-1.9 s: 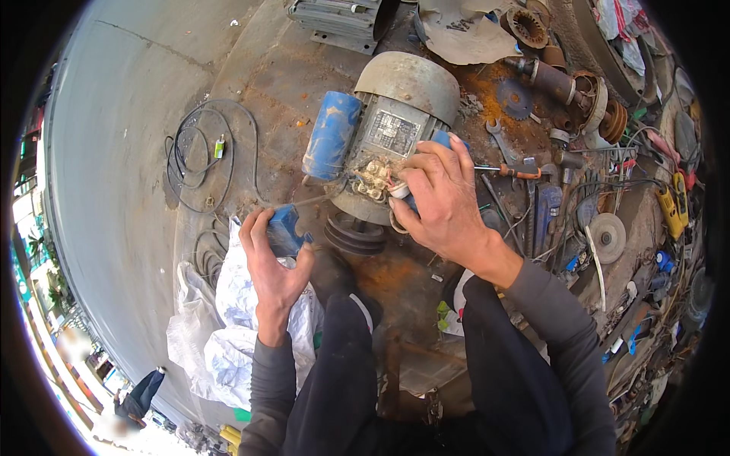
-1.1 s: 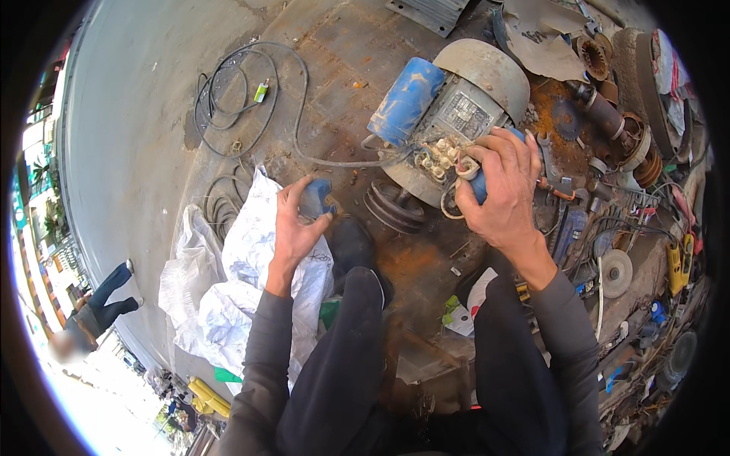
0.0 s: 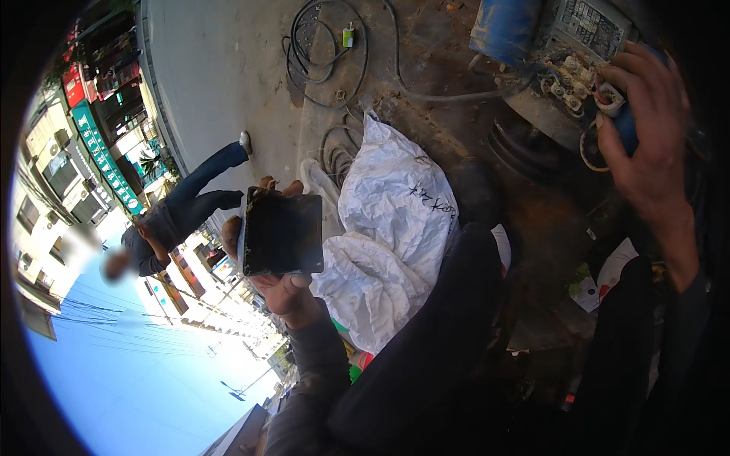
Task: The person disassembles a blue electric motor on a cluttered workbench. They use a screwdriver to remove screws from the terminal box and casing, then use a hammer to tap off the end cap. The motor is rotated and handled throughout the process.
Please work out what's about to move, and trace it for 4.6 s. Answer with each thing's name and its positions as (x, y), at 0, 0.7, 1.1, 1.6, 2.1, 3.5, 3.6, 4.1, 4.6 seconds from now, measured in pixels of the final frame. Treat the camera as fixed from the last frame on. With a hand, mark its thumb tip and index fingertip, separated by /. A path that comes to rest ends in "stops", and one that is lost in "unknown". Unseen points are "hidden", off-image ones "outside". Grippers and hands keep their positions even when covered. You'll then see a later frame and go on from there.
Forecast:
blue terminal box cover: (282, 231) (391, 62) (441, 21) (433, 19) stops
left hand: (302, 300)/(227, 213) (408, 93)/(373, 42) (450, 46)/(430, 1) (492, 110)/(492, 91) (544, 146)/(562, 104) (520, 129)/(511, 122) (516, 126)/(512, 117) (510, 108)/(491, 75) (509, 70)/(497, 42)
right hand: (625, 115)/(612, 69) (608, 119)/(609, 75) (605, 114)/(606, 71) (605, 113)/(606, 68) (605, 106)/(608, 64) (606, 111)/(618, 65) (636, 100)/(652, 63) (663, 121)/(634, 114) (622, 119)/(608, 109)

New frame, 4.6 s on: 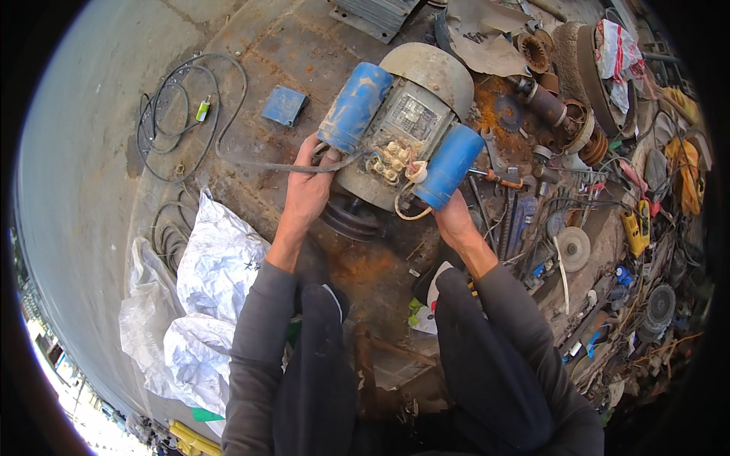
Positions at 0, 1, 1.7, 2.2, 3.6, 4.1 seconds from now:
orange and black screwdriver: (494, 177) (494, 177) (494, 177) (554, 181) (423, 156) (360, 170)
left hand: (339, 153)/(331, 129) (359, 205)/(338, 182) (361, 257)/(354, 244) (381, 215)/(383, 177) (389, 206)/(392, 180) (392, 206)/(393, 178)
right hand: (431, 179)/(419, 173) (418, 113)/(406, 126) (510, 194)/(514, 175) (581, 197)/(583, 191) (501, 194)/(502, 150) (427, 156)/(421, 132)

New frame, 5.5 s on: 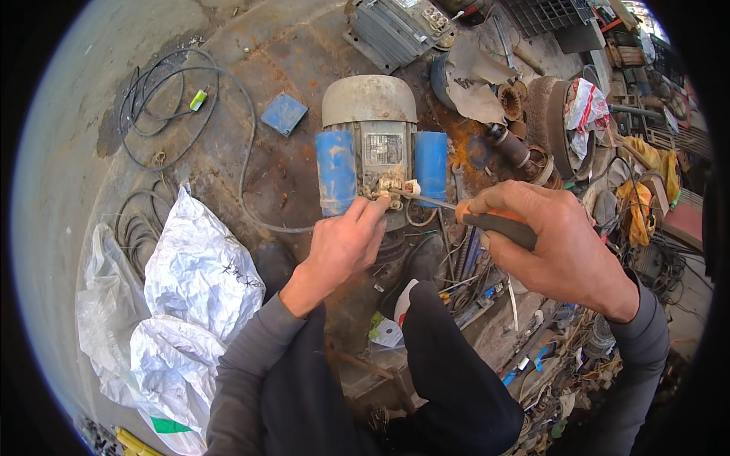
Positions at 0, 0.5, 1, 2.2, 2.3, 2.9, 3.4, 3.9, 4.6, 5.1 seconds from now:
orange and black screwdriver: (470, 213) (448, 216) (456, 211) (463, 213) (460, 213) (432, 208) (462, 219) (463, 216) (439, 203) (437, 199)
left hand: (379, 223)/(387, 200) (379, 226)/(387, 199) (382, 228)/(389, 199) (379, 228)/(388, 198) (378, 227)/(387, 199) (351, 252)/(354, 243) (317, 255)/(318, 251) (313, 250)/(313, 246) stops
right hand: (497, 241)/(479, 206) (492, 252)/(463, 212) (474, 221)/(468, 219) (463, 213)/(477, 224) (466, 224)/(483, 236) (470, 234)/(477, 224) (476, 227)/(476, 233) (473, 210)/(481, 233) (477, 228)/(482, 213) (488, 217)/(480, 199)

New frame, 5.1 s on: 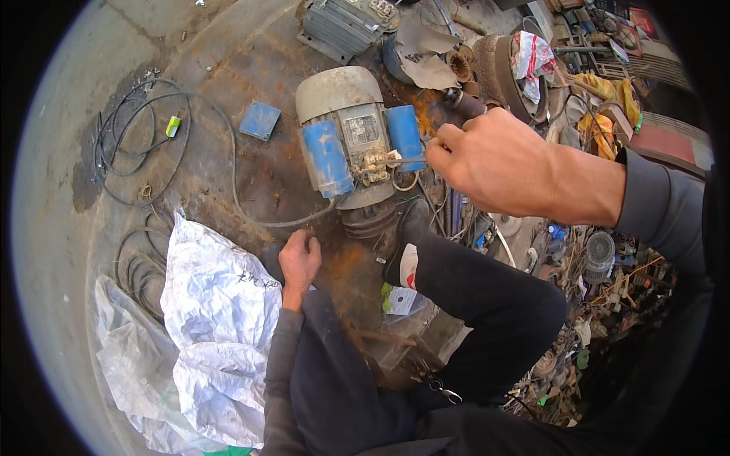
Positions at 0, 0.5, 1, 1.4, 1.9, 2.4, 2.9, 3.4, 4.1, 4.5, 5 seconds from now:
orange and black screwdriver: (423, 158) (435, 164) (438, 159) (443, 161) (442, 157) (428, 177) (440, 169) (429, 181) (446, 167) (429, 166) (463, 179)
right hand: (467, 164)/(457, 152) (458, 174)/(461, 152) (461, 176)/(457, 148) (465, 170)/(452, 151) (459, 176)/(448, 152) (457, 205)/(459, 192) (458, 202)/(456, 185) (466, 216)/(466, 208) (468, 180)/(456, 158) (472, 184)/(455, 167) (492, 193)/(477, 172)

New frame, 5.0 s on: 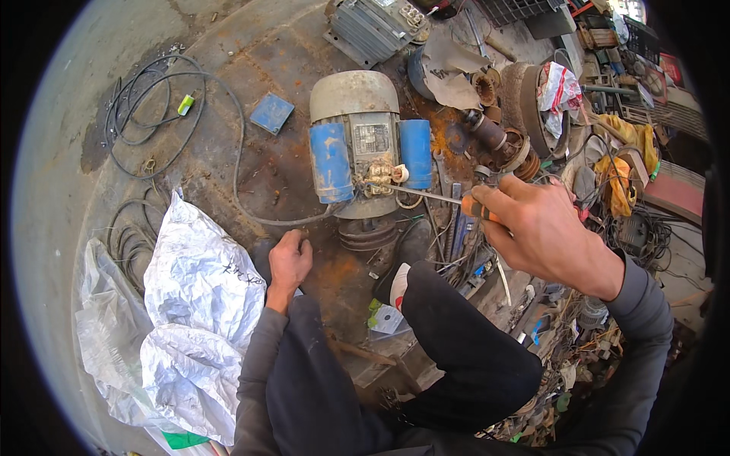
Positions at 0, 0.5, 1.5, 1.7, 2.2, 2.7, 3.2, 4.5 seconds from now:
orange and black screwdriver: (469, 205) (457, 201) (442, 186) (447, 202) (450, 195) (432, 198) (432, 207) (422, 200)
right hand: (497, 224)/(485, 200) (478, 210)/(489, 207) (455, 204)/(461, 200) (464, 205)/(465, 201) (462, 198)/(460, 200) (447, 211)/(457, 183) (460, 226)/(448, 206) (446, 218)/(447, 203)

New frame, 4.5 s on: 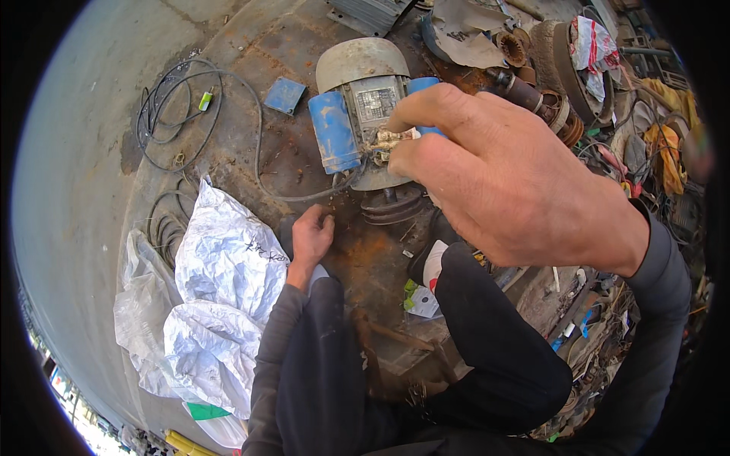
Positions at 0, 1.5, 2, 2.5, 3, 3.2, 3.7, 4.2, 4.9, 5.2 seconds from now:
orange and black screwdriver: (391, 148) (393, 140) (445, 151) (435, 153) (418, 173) (429, 140) (422, 160) (419, 161) (406, 160) (408, 162)
right hand: (430, 170)/(419, 149) (420, 171)/(403, 142) (456, 174)/(472, 133) (466, 189)/(467, 144) (454, 209)/(442, 171) (460, 175)/(458, 123) (463, 190)/(466, 172) (459, 196)/(438, 176) (451, 199)/(427, 181) (444, 184)/(428, 165)

